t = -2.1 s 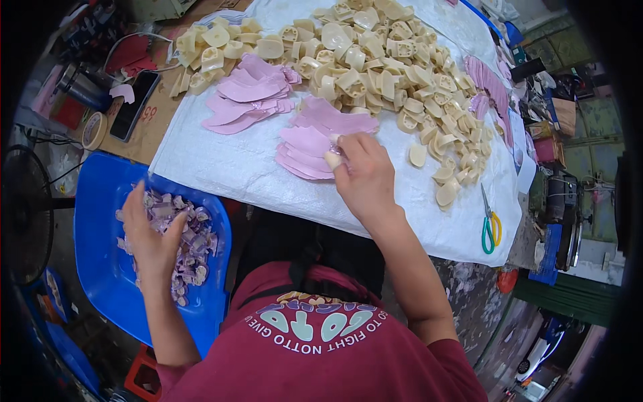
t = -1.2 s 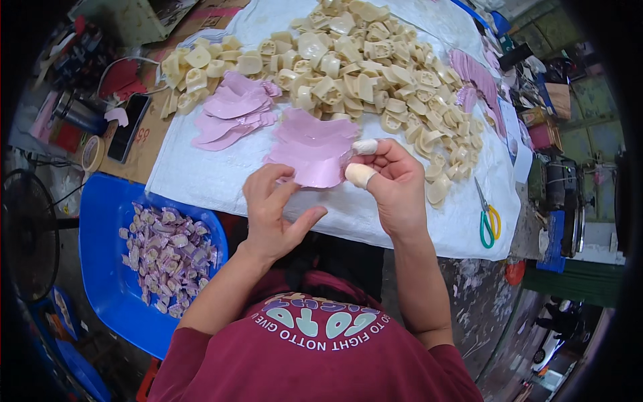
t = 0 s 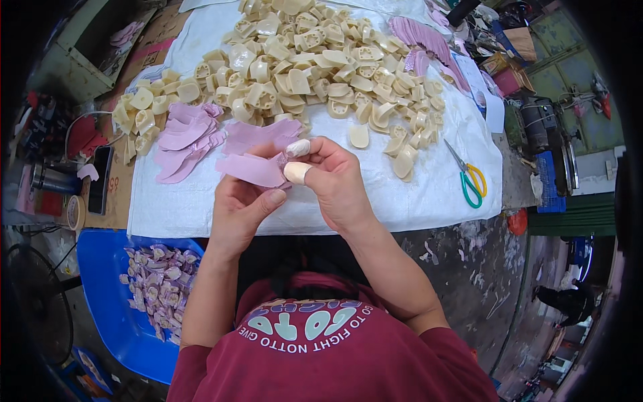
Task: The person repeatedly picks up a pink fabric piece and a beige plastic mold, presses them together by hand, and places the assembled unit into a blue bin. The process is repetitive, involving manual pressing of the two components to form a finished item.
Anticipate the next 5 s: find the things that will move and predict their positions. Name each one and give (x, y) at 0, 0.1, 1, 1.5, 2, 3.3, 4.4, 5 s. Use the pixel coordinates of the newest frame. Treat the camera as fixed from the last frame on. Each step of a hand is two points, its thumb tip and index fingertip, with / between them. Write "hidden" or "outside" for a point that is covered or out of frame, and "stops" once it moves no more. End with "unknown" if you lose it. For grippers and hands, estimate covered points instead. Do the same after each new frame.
pink glitter fabric piece: (253, 169) (280, 176) (294, 131) (268, 166) (265, 166) (264, 182) (253, 187) (290, 192)
beige plastic mold: (359, 136) (359, 136) (359, 136) (359, 136) (359, 136) (358, 135) (287, 197) (297, 198)
left hand: (282, 185)/(274, 153) (273, 188)/(271, 175) (214, 168)/(209, 163) (246, 168)/(260, 159) (265, 181)/(272, 168) (250, 170)/(263, 160) (256, 186)/(277, 174) (278, 199)/(288, 191)
right hand: (292, 168)/(292, 149) (300, 164)/(301, 148) (329, 139)/(335, 124) (303, 166)/(310, 152) (288, 179)/(296, 164) (369, 141)/(371, 137) (302, 203)/(309, 191) (320, 204)/(315, 193)

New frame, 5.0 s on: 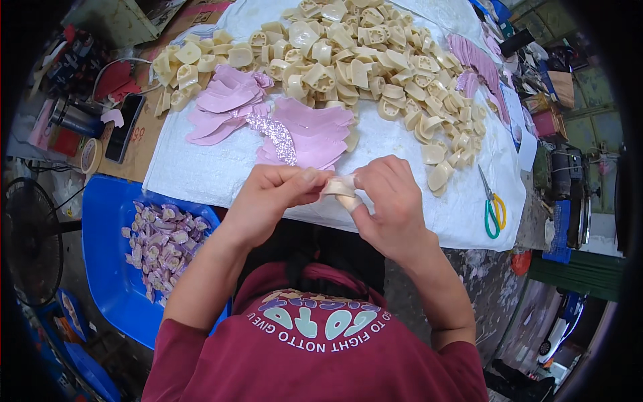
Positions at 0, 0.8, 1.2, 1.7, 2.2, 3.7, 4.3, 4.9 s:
pink glitter fabric piece: (332, 180) (335, 179) (339, 190) (357, 195) (343, 195) (331, 196) (315, 176) (318, 176)
beige plastic mold: (339, 188) (341, 186) (345, 189) (343, 209) (340, 193) (330, 201) (318, 189) (321, 185)
left hand: (319, 184)/(328, 178) (330, 182)/(333, 178) (329, 200)/(330, 191) (326, 221)/(334, 213) (324, 199)/(335, 190) (331, 204)/(329, 196) (300, 161)/(321, 141) (319, 158)/(325, 127)
right hand: (359, 199)/(359, 186) (336, 196)/(346, 187) (346, 202)/(356, 186) (372, 197)/(353, 185) (343, 210)/(337, 187) (349, 203)/(350, 195) (334, 190)/(327, 151) (327, 182)/(312, 156)

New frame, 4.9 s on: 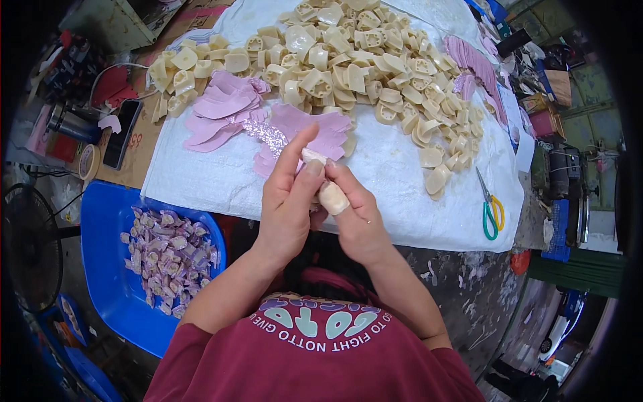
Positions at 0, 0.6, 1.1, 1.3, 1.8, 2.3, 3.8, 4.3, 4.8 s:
pink glitter fabric piece: (315, 184) (319, 183) (324, 184) (317, 187) (303, 183) (303, 195) (329, 184) (322, 181) (287, 199)
beige plastic mold: (318, 193) (328, 187) (334, 187) (330, 194) (306, 188) (314, 199) (330, 184) (323, 182) (287, 202)
left hand: (316, 167)/(321, 135) (315, 179)/(311, 137) (325, 196)/(304, 131) (314, 199)/(303, 134) (289, 173)/(314, 143) (300, 190)/(316, 151) (340, 194)/(321, 172) (330, 199)/(313, 173) (297, 218)/(281, 189)
right hand: (324, 190)/(308, 164) (335, 198)/(327, 167) (331, 195)/(319, 161) (338, 184)/(316, 165) (333, 205)/(322, 165) (325, 211)/(311, 175) (345, 167)/(335, 162) (341, 174)/(327, 164) (286, 206)/(282, 189)

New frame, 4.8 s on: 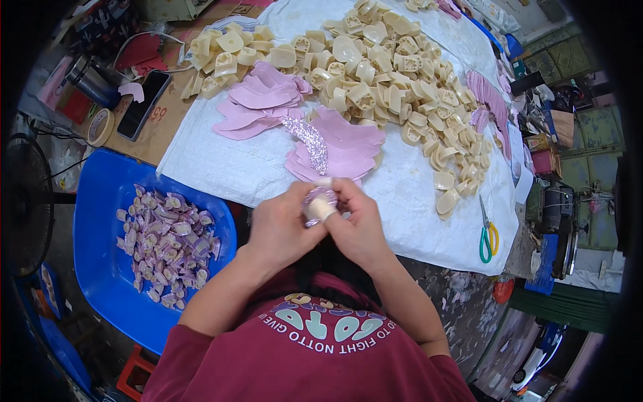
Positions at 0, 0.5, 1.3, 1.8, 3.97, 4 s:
pink glitter fabric piece: (309, 140) (306, 135) (273, 144) (227, 135) (330, 161) (332, 161)
left hand: (326, 219)/(314, 189) (268, 195)/(259, 181) (272, 133)/(283, 138) (204, 128)/(223, 112) (305, 144)/(326, 143) (308, 145)/(328, 145)
right hand: (319, 205)/(317, 189) (322, 152)/(323, 137) (304, 199)/(302, 176) (344, 177)/(348, 155) (463, 133)/(459, 130) (462, 134)/(459, 130)

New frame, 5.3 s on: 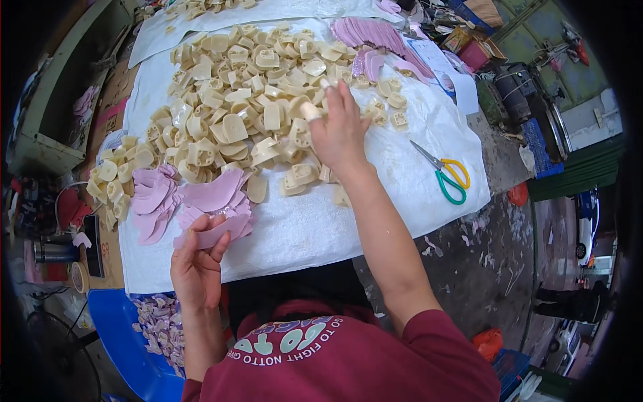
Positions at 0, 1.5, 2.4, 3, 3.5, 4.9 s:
pink glitter fabric piece: (211, 234) (245, 186) (216, 201) (205, 217) (209, 242) (250, 249)
beige plastic mold: hidden (258, 244) (222, 247) (218, 271) (222, 269) (240, 266)
left hand: (188, 232)/(206, 218) (226, 184)/(252, 170) (191, 204)/(228, 203) (187, 222)/(205, 196) (199, 239)/(221, 217) (251, 257)/(254, 250)
right hand: (311, 115)/(328, 87) (272, 252)/(267, 220) (361, 189)/(350, 168) (244, 268)/(234, 244) (259, 257)/(257, 250) (275, 255)/(270, 251)

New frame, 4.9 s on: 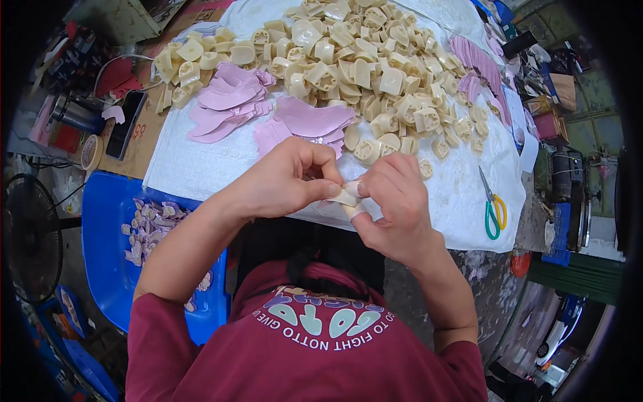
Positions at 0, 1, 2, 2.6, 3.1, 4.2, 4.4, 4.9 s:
pink glitter fabric piece: (342, 188) (338, 188) (365, 177) (358, 192) (349, 167) (340, 174) (332, 167) (344, 179)
beige plastic mold: (344, 197) (350, 185) (357, 171) (356, 179) (353, 174) (338, 179) (328, 173) (353, 184)
left hand: (338, 196)/(341, 192) (338, 199)/(340, 187) (345, 178)/(351, 172) (354, 184)/(353, 178) (343, 177)/(346, 166) (331, 153)/(335, 125) (329, 148)/(327, 121) (337, 198)/(324, 119)
right hand: (362, 205)/(369, 197) (353, 198)/(368, 183) (372, 185)/(366, 169) (371, 185)/(369, 171) (364, 183)/(369, 176) (334, 186)/(328, 153) (326, 188)/(327, 147) (346, 201)/(339, 151)

